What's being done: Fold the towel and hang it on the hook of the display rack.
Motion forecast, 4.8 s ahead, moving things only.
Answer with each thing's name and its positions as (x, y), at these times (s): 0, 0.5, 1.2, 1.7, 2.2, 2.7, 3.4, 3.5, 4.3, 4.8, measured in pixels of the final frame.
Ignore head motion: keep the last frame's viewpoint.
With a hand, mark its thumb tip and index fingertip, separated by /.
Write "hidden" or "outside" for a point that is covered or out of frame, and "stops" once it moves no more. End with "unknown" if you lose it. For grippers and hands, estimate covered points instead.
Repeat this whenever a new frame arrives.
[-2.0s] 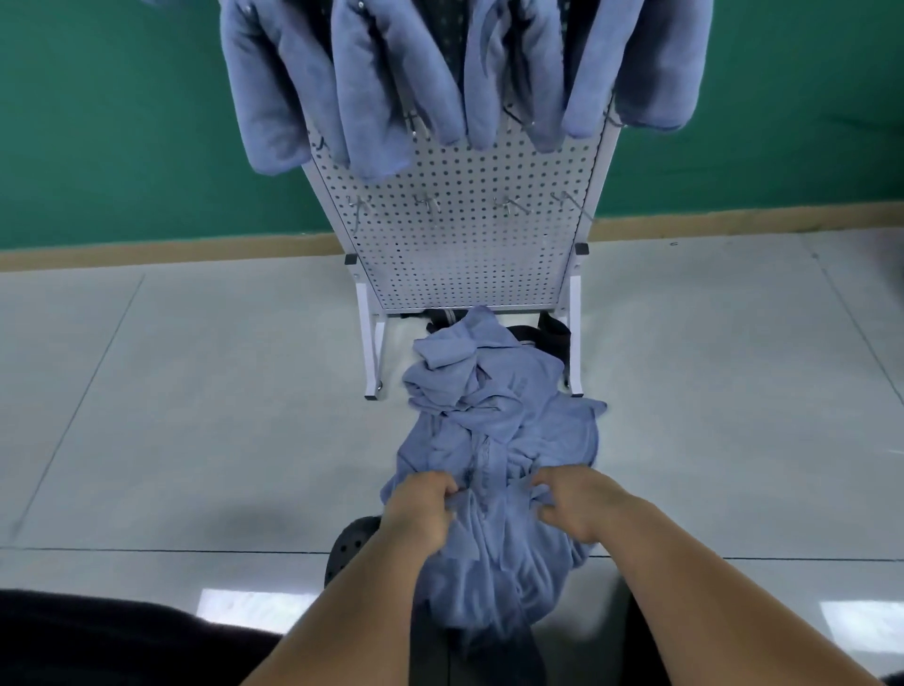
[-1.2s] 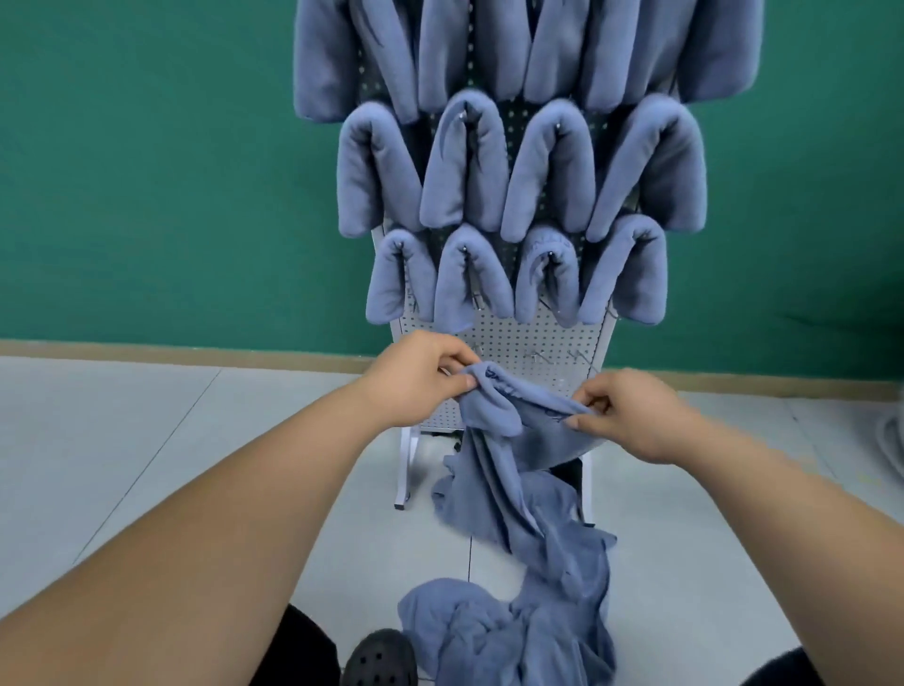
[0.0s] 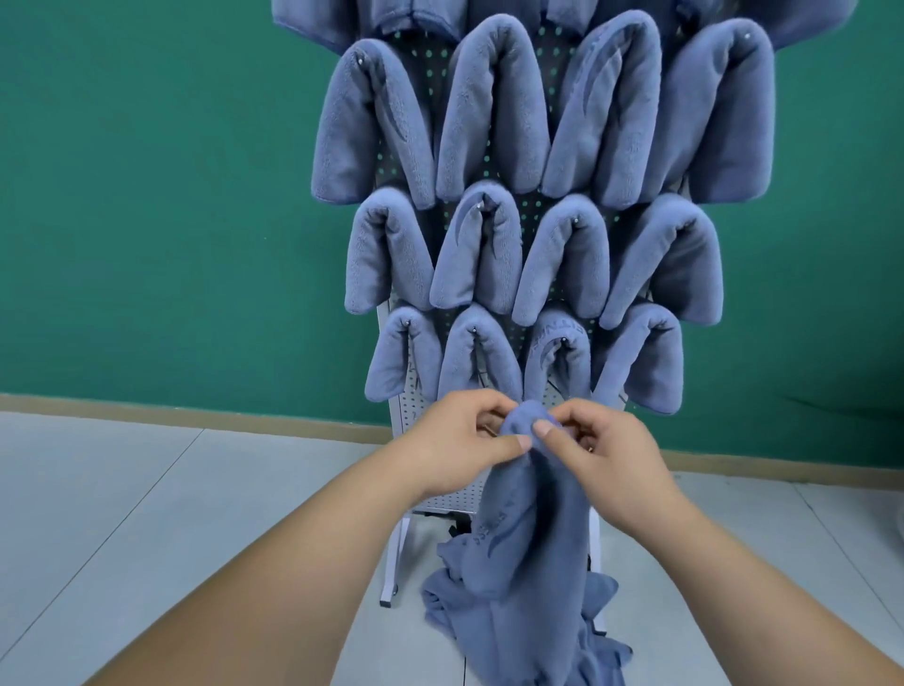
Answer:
blue towel: (530, 537) (530, 515) (575, 491) (561, 534) (547, 477) (543, 532) (549, 535) (549, 532) (547, 540) (540, 513)
left hand: (525, 441)/(526, 428) (509, 410)/(505, 418) (483, 410)/(488, 386) (532, 431)/(530, 440) (424, 399)/(430, 407) (469, 426)/(468, 416) (562, 438)/(571, 423) (562, 435)/(574, 420) (570, 453)/(568, 440) (457, 390)/(456, 389)
right hand: (539, 426)/(543, 441) (550, 447)/(566, 465) (614, 435)/(619, 444) (579, 452)/(584, 461) (654, 458)/(656, 465) (641, 444)/(629, 445) (587, 437)/(591, 437) (588, 438)/(590, 437) (582, 457)/(591, 461) (646, 462)/(661, 469)

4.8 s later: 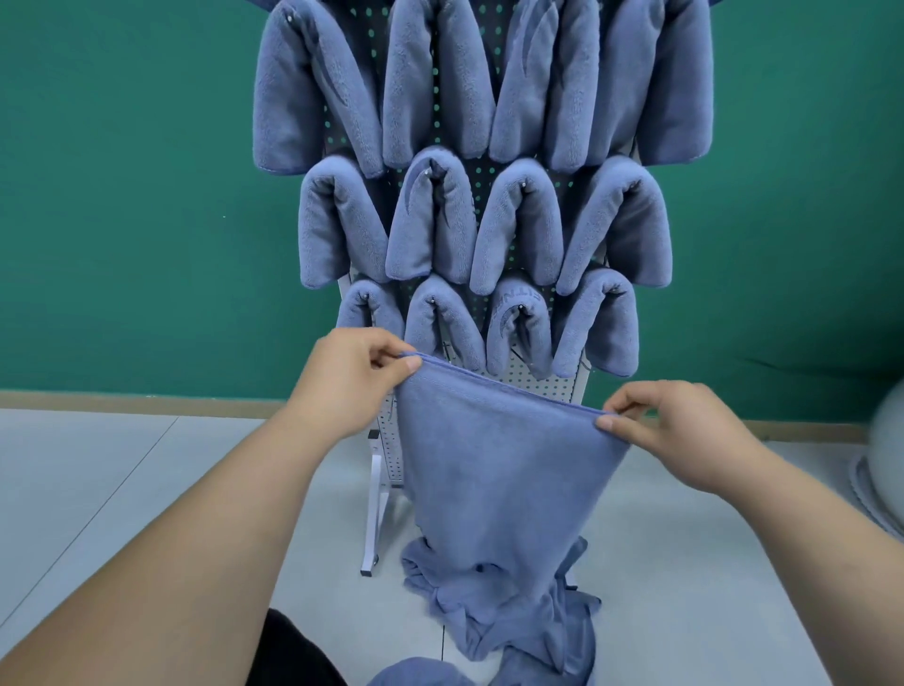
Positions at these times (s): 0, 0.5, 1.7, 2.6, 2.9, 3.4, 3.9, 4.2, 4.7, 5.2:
blue towel: (497, 474) (497, 416) (504, 391) (510, 468) (517, 498) (513, 452) (499, 456) (500, 474) (524, 509) (491, 501)
left hand: (414, 360)/(414, 359) (395, 351)/(394, 355) (378, 325)/(395, 338) (507, 396)/(507, 395) (508, 403)/(507, 405) (478, 406)/(479, 390) (472, 403)/(462, 396) (458, 410)/(445, 392) (489, 439)/(498, 417) (508, 399)/(509, 403)
right hand: (599, 421)/(612, 427) (620, 376)/(636, 372) (640, 330)/(621, 342) (521, 396)/(522, 390) (523, 406)/(515, 398) (536, 391)/(533, 383) (571, 408)/(566, 402) (561, 417)/(568, 413) (517, 429)/(522, 425) (512, 436)/(521, 419)

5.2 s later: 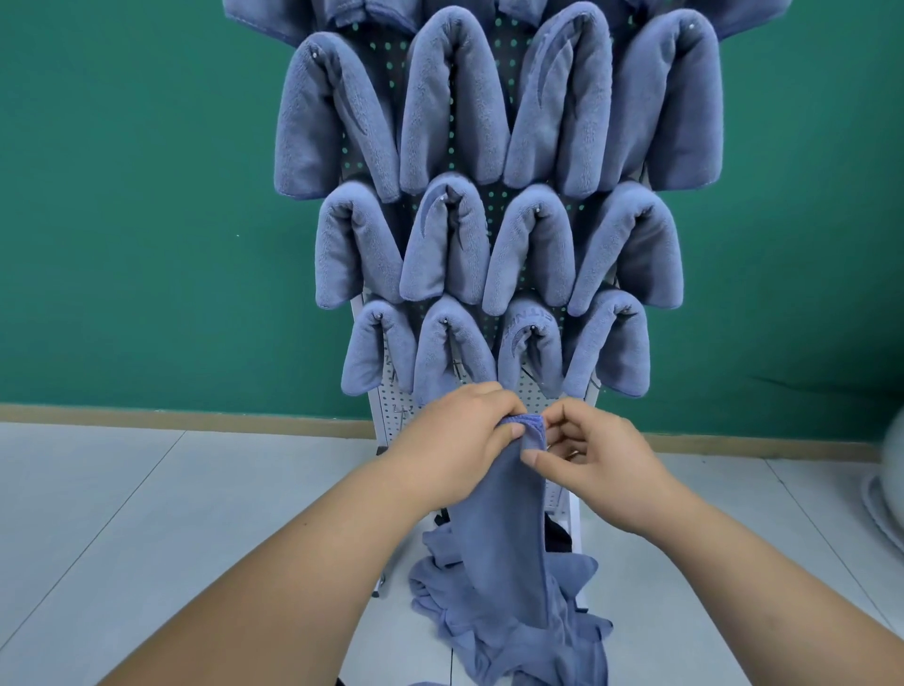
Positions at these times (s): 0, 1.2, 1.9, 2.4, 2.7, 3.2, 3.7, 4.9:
blue towel: (506, 523) (505, 402) (526, 438) (528, 434) (531, 409) (529, 423) (513, 422) (380, 381)
left hand: (522, 420)/(523, 424) (375, 353)/(386, 368) (411, 404)/(417, 377) (428, 425)/(429, 422) (422, 384)/(425, 393) (439, 395)/(424, 404) (498, 401)/(481, 396) (351, 418)/(364, 377)
right hand: (526, 457)/(535, 440) (622, 386)/(619, 394) (634, 408)/(629, 388) (629, 439)/(624, 437) (627, 406)/(622, 403) (609, 410)/(619, 408) (540, 414)/(550, 401) (406, 392)/(406, 360)

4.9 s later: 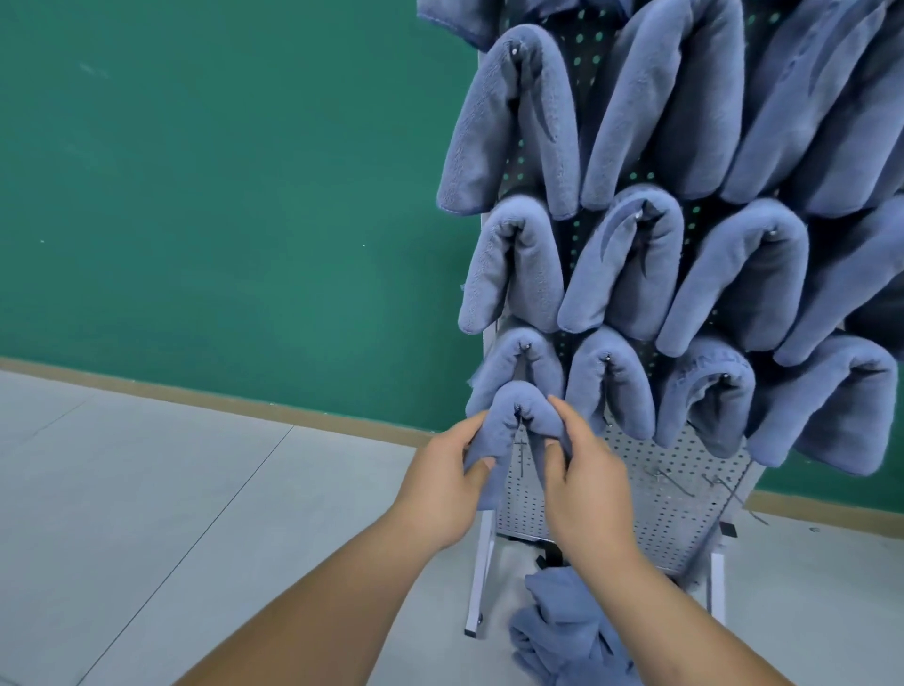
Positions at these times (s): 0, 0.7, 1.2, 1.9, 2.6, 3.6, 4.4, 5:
blue towel: (518, 417) (535, 395) (517, 420) (525, 436) stops
blue towel: hidden hidden hidden outside outside outside (698, 667) (677, 618)
left hand: (485, 457)/(501, 412) (498, 413)/(517, 395) (491, 430)/(502, 427) (545, 670)/(545, 629) outside (693, 549)/(687, 552) (672, 504)/(665, 501) (643, 472)/(628, 475)
right hand: (551, 436)/(551, 398) (577, 415)/(577, 388) (541, 428)/(534, 420) outside/(634, 644) outside (743, 637)/(720, 551) (713, 537)/(739, 542) (788, 537)/(792, 543)

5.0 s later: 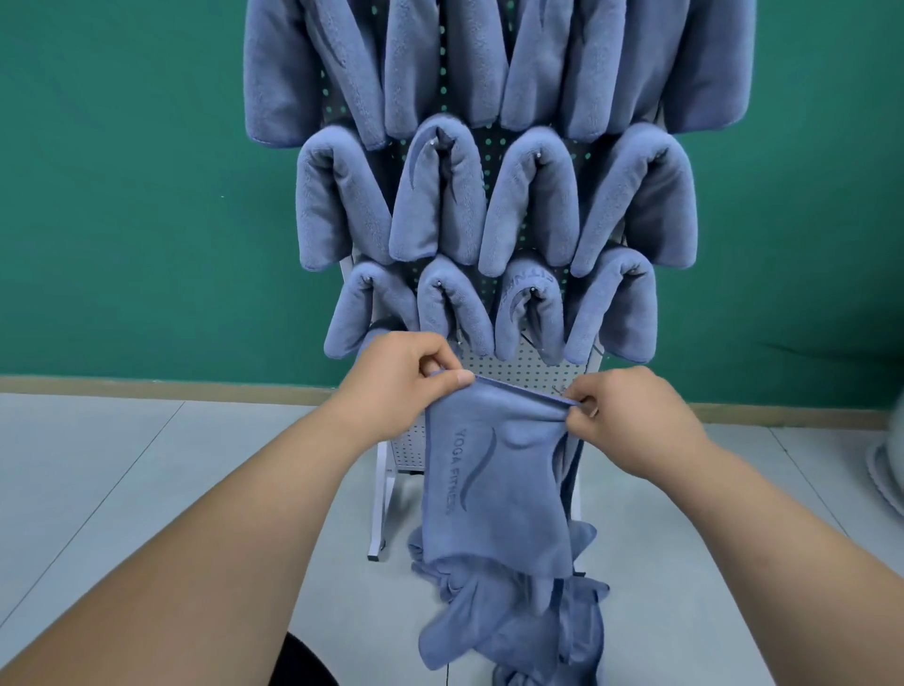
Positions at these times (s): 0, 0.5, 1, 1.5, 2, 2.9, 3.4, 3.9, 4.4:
blue towel: (497, 488) (502, 450) (521, 442) (511, 513) (497, 431) (533, 501) (495, 489) (529, 483) (522, 495)
left hand: (467, 376)/(455, 380) (433, 341)/(424, 349) (415, 358)/(408, 357) (526, 402)/(524, 407) (428, 331)/(434, 335) (496, 404)/(499, 388) (516, 405)/(501, 382) (514, 388)/(513, 379) (530, 406)/(529, 382)
right hand: (582, 413)/(586, 418) (610, 405)/(604, 400) (631, 394)/(620, 390) (535, 400)/(544, 397) (583, 437)/(584, 431) (544, 396)/(537, 388) (533, 417)/(517, 390) (534, 394)/(541, 390) (542, 402)/(535, 377)

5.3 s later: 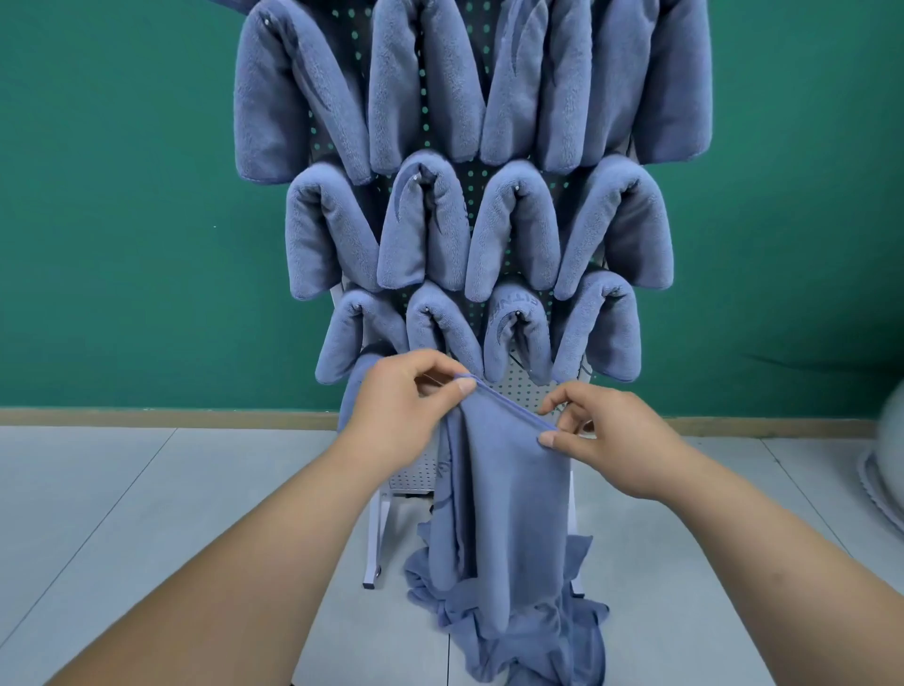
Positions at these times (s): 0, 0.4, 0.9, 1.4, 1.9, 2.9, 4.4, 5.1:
blue towel: (506, 495) (482, 445) (496, 435) (510, 482) (505, 422) (527, 471) (539, 490) (509, 498)
left hand: (468, 385)/(467, 382) (358, 342)/(354, 343) (366, 366)/(367, 366) (355, 375)/(359, 372) (362, 357)/(366, 359) (498, 410)/(496, 418) (461, 426)/(457, 421) (444, 421)/(435, 414)
right hand: (542, 437)/(546, 418) (599, 413)/(611, 411) (646, 378)/(650, 382) (633, 399)/(635, 380) (655, 371)/(658, 379) (548, 401)/(539, 408) (585, 400)/(581, 406) (578, 433)/(578, 431)

